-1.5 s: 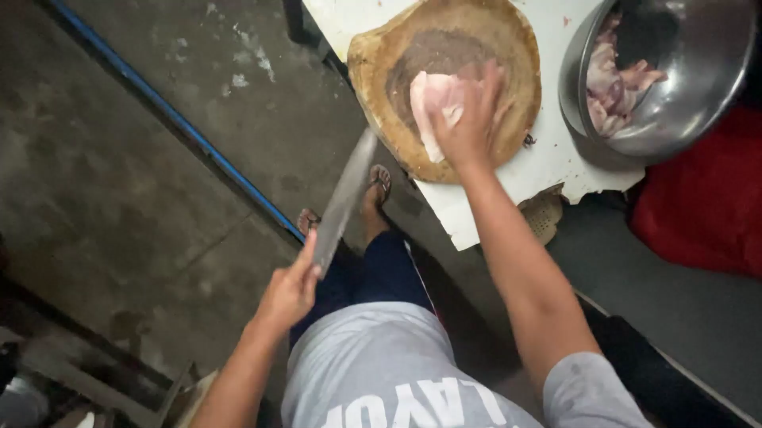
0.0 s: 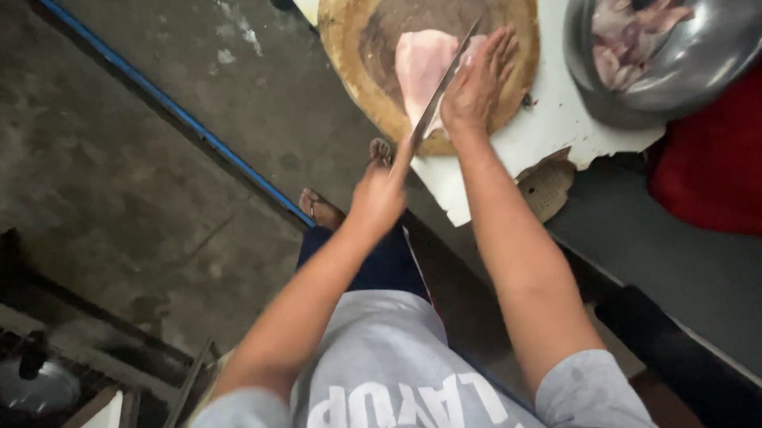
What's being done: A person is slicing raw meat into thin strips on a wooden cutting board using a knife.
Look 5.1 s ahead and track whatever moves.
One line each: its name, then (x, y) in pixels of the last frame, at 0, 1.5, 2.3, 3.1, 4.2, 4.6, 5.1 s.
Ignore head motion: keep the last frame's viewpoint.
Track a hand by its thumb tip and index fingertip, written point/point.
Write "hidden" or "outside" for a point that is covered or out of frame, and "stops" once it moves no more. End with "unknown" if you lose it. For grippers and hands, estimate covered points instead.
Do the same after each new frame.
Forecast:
long kitchen knife with wooden handle: (436, 100) (447, 112) (417, 128) (441, 120) (419, 157) (431, 119) (462, 115)
broad slab of raw meat: (429, 74) (426, 76) (424, 73) (421, 77) (431, 79) (442, 84) (441, 79)
left hand: (389, 191)/(412, 133) (398, 196)/(419, 146) (354, 208)/(378, 162) (377, 198)/(406, 156) (343, 233)/(372, 195) (361, 195)/(390, 155) (406, 174)/(435, 132)
right hand: (472, 60)/(505, 31) (474, 82)/(505, 64) (496, 91)/(503, 67) (458, 116)/(473, 106) (503, 115)/(513, 109) (506, 133)/(526, 119) (489, 129)/(503, 110)

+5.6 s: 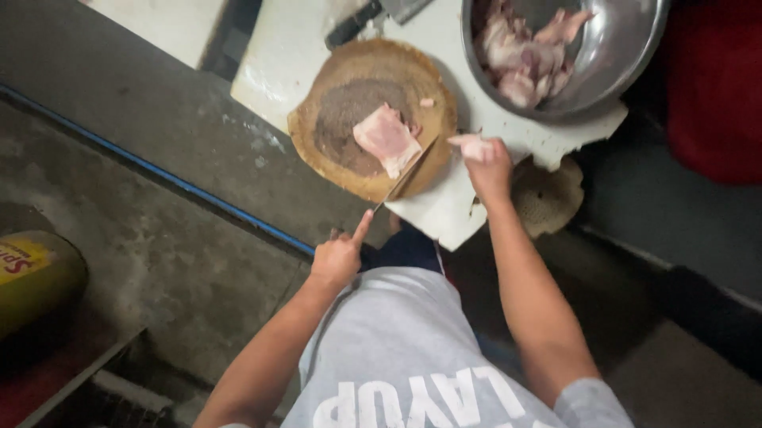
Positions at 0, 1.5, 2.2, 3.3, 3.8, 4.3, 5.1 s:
long kitchen knife with wooden handle: (399, 184) outside stops
cleaver with black handle: (394, 6) (394, 6) outside (442, 142) (390, 168) (445, 73) (389, 150)
broad slab of raw meat: (387, 139) (400, 139) (367, 66) stops
strip of raw meat: (474, 147) (401, 183) (396, 149) (402, 176) (402, 176) (402, 176) (393, 161)
left hand: (354, 251)/(370, 215) (384, 163)/(396, 129) (371, 32)/(362, 8) (364, 165)/(396, 137) (337, 174)/(334, 161) (344, 152)/(357, 142) (327, 155)/(345, 139)
right hand: (468, 151)/(480, 142) (383, 181)/(411, 181) (392, 158)/(406, 165) (411, 250)/(419, 255) (413, 191)/(418, 191) (400, 229)/(409, 231) (401, 161)/(407, 163)

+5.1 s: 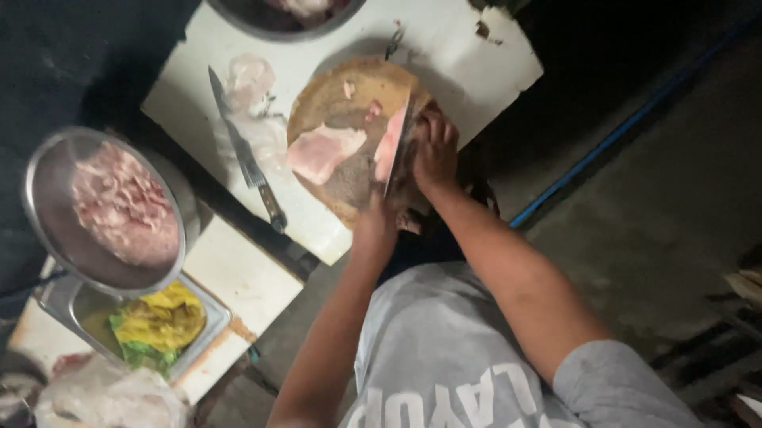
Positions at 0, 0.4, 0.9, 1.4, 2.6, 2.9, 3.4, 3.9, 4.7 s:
cleaver with black handle: (399, 145) (377, 172) (351, 188) (363, 176) (323, 168) (352, 203) (308, 177) (321, 171) (248, 122)
strip of raw meat: (411, 142) (402, 145) (418, 136) (407, 143) (411, 151) (417, 153) (475, 137) (409, 140) (409, 143)
strip of raw meat: (387, 146) (387, 146) (387, 146) (387, 146) (387, 146) (387, 146) (362, 125) (337, 132) (333, 134)
left hand: (393, 209)/(381, 188) (375, 226)/(369, 222) (370, 221)/(364, 219) (356, 220)/(350, 225) (330, 222)/(325, 228) (351, 245)/(351, 244) (344, 225)/(347, 230) (352, 225)/(348, 222) (293, 149)/(284, 142)
right hand: (414, 133)/(418, 127) (413, 129)/(420, 127) (473, 150)/(476, 141) (412, 138)/(418, 125) (428, 157)/(424, 138) (437, 151)/(446, 145) (467, 149)/(476, 135) (431, 138)/(429, 120) (424, 150)/(426, 130)

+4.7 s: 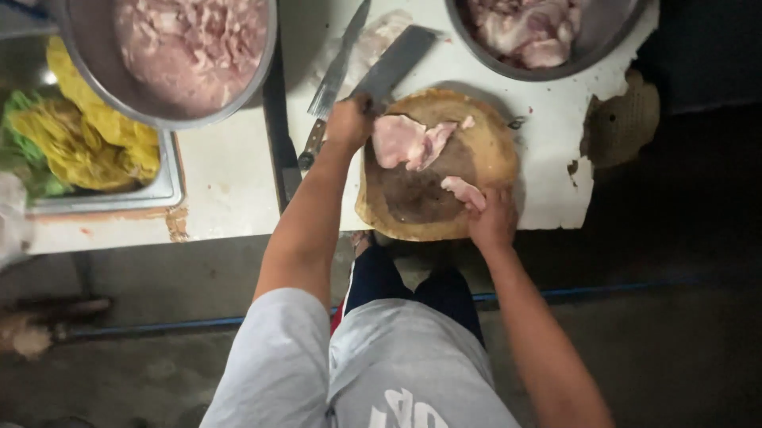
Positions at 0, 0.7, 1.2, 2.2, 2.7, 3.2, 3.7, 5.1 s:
long kitchen knife with wooden handle: (332, 83) (315, 93) (446, 210) (466, 189) (424, 230) (426, 241) (475, 181) (455, 224)
cleaver with black handle: (388, 69) (376, 112) stops
left hand: (374, 114)/(370, 101) (318, 137)/(297, 114) (423, 259)/(419, 241) (432, 244)/(432, 235) (408, 279)/(401, 270) (393, 302)/(391, 290) (443, 243)/(443, 233) (426, 285)/(424, 277)
right hand: (468, 206)/(482, 194) (468, 201)/(474, 187) (473, 204)/(470, 202) (464, 200)/(464, 198) (467, 199)/(465, 197) (467, 201)/(466, 197) (471, 200)/(471, 197) (477, 198)/(476, 197)

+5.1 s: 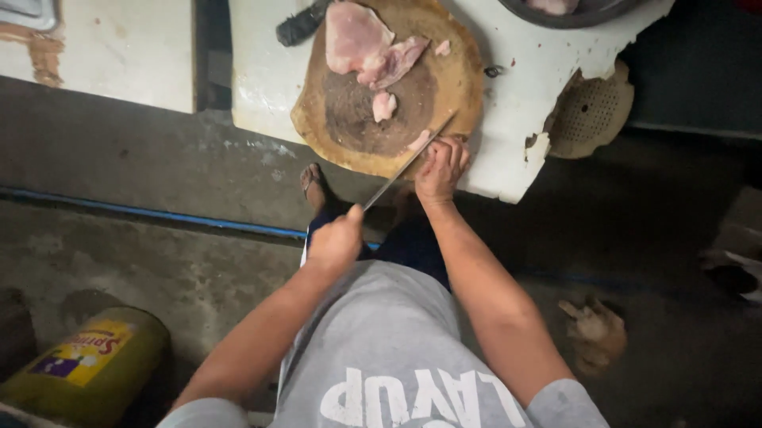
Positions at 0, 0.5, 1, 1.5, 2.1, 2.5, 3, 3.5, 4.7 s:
long kitchen knife with wooden handle: (401, 170) (446, 136) (433, 148) (359, 117) (429, 135) (384, 171) (421, 138) (426, 134) (428, 139)
strip of raw meat: (433, 141) (436, 145) (444, 136) (441, 156) (424, 141) (427, 134) (434, 144) (436, 131) (445, 125)
left hand: (354, 228)/(355, 219) (396, 198)/(394, 193) (383, 211)/(384, 199) (327, 189)/(320, 182) (377, 188)/(378, 180) (333, 234)/(334, 212) (373, 198)/(373, 187) (379, 204)/(376, 192) (377, 209)/(374, 190)
right hand: (432, 148)/(431, 148) (447, 149)/(446, 148) (447, 147)/(447, 149) (440, 165)/(451, 164) (423, 146)/(425, 140) (425, 142)/(424, 140) (437, 143)/(435, 138) stops

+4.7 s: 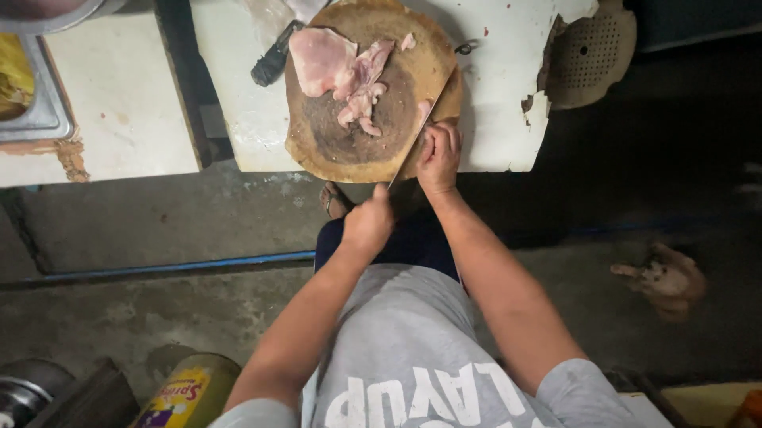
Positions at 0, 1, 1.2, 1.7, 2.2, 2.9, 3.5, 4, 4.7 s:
long kitchen knife with wooden handle: (419, 132) (410, 154) (414, 146) (358, 196) (406, 178) (366, 152) (348, 167) (386, 121) (360, 139)
strip of raw meat: (426, 117) (425, 119) (420, 122) (416, 139) (416, 139) hidden hidden hidden hidden
strip of raw meat: (370, 64) (370, 64) (370, 64) (363, 73) (366, 71) (408, 131) (413, 132) stops
left hand: (388, 213)/(381, 196) (374, 225)/(373, 210) (374, 220)/(374, 204) (350, 252)/(344, 252) (378, 231)/(374, 224) (343, 210)/(339, 203) (300, 234)/(304, 214) (336, 190)/(338, 176) (330, 199)/(327, 190)
right hand: (429, 133)/(427, 131) (432, 133)/(430, 133) (433, 134)/(430, 133) (366, 62)/(364, 61) (370, 69)/(363, 65) (438, 137)/(437, 135) (393, 135)/(394, 131) (397, 137)/(400, 130) (402, 135)/(402, 131)

